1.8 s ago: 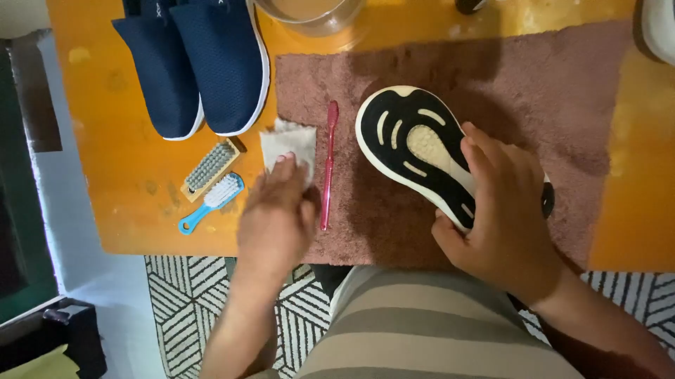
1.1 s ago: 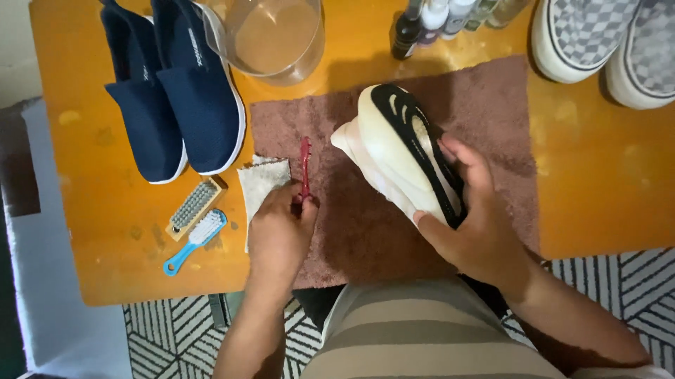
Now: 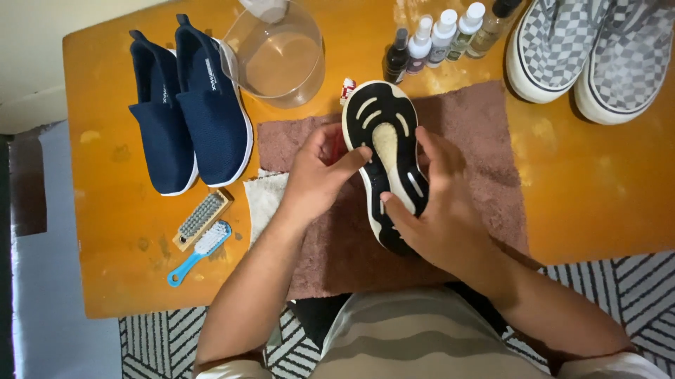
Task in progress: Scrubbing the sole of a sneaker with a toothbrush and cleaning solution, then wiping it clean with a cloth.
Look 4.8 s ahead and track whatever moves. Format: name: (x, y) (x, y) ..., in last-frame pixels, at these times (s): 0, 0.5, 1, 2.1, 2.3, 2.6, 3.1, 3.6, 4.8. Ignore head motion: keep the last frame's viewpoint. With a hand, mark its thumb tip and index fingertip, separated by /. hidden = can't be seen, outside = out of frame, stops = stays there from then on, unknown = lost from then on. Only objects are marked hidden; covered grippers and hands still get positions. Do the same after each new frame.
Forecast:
white sneaker with black sole: (388, 164) (380, 167) (381, 164) (381, 165) (379, 168) (382, 164) (380, 161) (377, 154) (379, 155)
red toothbrush: (339, 135) (327, 133) (246, 63) (256, 55) (297, 71) (315, 98) (320, 87) (329, 99) (329, 97)
left hand: (367, 151)/(354, 129) (355, 143)/(344, 123) (235, 77)/(248, 72) (245, 63)/(254, 60) (283, 86)/(294, 71) (303, 109)/(309, 96) (308, 94)/(315, 88) (316, 109)/(320, 98) (315, 105)/(320, 96)
right hand: (387, 196)/(419, 131) (386, 140)/(394, 77) (393, 136)/(382, 78) (390, 140)/(383, 86) (391, 148)/(386, 88) (396, 146)/(393, 81) (387, 141)/(386, 88) (387, 137)/(382, 83) (385, 140)/(383, 83)

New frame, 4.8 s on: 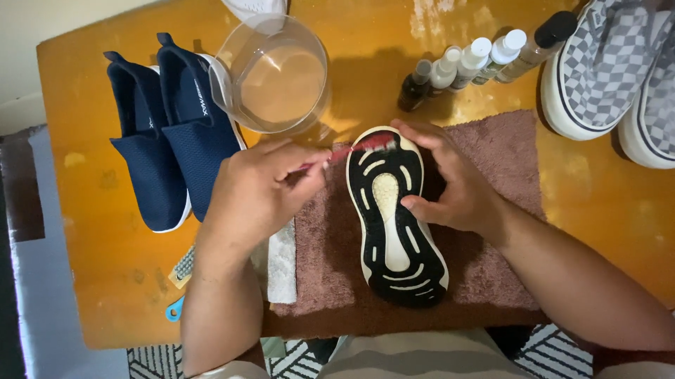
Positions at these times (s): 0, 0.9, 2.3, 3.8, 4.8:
red toothbrush: (337, 155) (346, 152) (330, 151) (321, 156) (318, 153)
left hand: (321, 165)/(327, 156) (330, 165)/(339, 153) (316, 162)/(324, 153) (307, 169)/(317, 159) (305, 168)/(313, 153)
right hand: (402, 201)/(400, 129) (404, 207)/(399, 129) (406, 204)/(414, 124) (405, 202)/(413, 127) (404, 203)/(399, 191)

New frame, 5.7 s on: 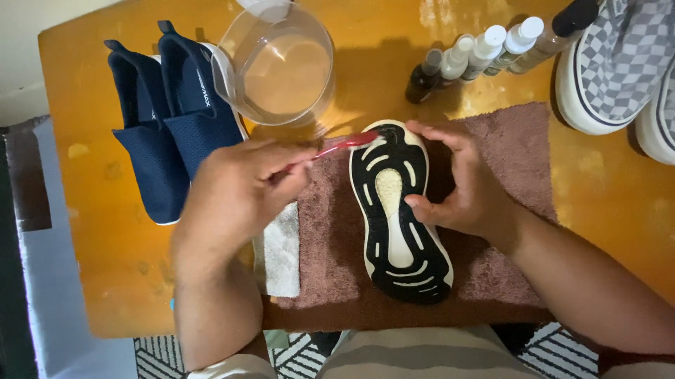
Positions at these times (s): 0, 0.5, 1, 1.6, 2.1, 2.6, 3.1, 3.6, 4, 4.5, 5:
red toothbrush: (321, 154) (319, 159) (318, 165) (327, 147) (347, 149) (355, 153) (355, 150) (357, 152) (362, 166) stops
left hand: (311, 173)/(317, 151) (296, 169)/(308, 162) (300, 180)/(308, 166) (311, 165)/(317, 147) (333, 163)/(340, 147) (341, 171)/(346, 155) (339, 162)/(347, 150) (338, 163)/(347, 155) (350, 181)/(358, 167) stops

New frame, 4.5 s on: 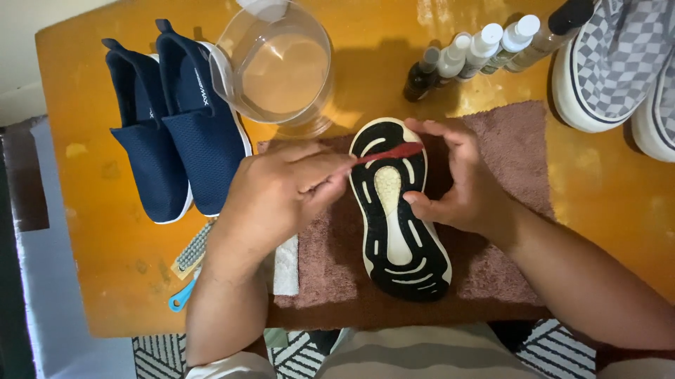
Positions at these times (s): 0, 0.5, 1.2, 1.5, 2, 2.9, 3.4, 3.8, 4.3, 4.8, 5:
red toothbrush: (363, 160) (364, 160) (360, 176) (355, 166) (348, 170) (338, 156) (338, 168) (331, 156) (322, 157) (319, 168) (315, 173)
left hand: (350, 172)/(355, 160) (349, 175)/(352, 163) (343, 188)/(354, 177) (338, 177)/(345, 165) (334, 186)/(340, 170) (325, 173)/(328, 158) (329, 186)/(332, 168) (318, 170)/(323, 154) (307, 173)/(313, 157) (306, 180)/(313, 168) (299, 185)/(317, 171)

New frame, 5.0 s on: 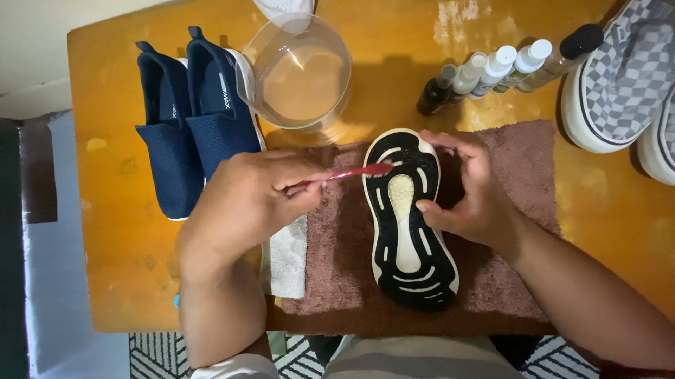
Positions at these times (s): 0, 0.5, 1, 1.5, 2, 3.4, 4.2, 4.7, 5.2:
red toothbrush: (334, 176) (345, 158) (326, 158) (321, 171) (323, 166) (322, 164) (326, 179) (330, 182) (342, 175)
left hand: (318, 187)/(336, 174) (330, 170)/(338, 154) (317, 171)/(323, 158) (315, 186)/(328, 167) (314, 177)/(321, 171) (312, 181)/(318, 162) (316, 192)/(328, 177) (321, 195)/(337, 180) (328, 190)/(339, 170)

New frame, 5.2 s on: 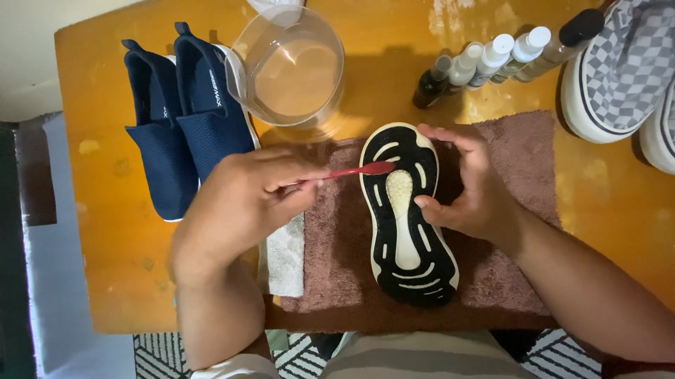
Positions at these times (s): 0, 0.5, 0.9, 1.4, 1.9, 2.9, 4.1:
red toothbrush: (335, 174) (359, 174) (357, 176) (368, 159) (384, 177) (377, 179) (347, 169)
left hand: (321, 190)/(332, 169) (343, 190)/(354, 173) (342, 193)/(350, 176) (352, 175)/(357, 161) (369, 195)/(378, 176) (360, 194)/(370, 177) (330, 186)/(338, 169)

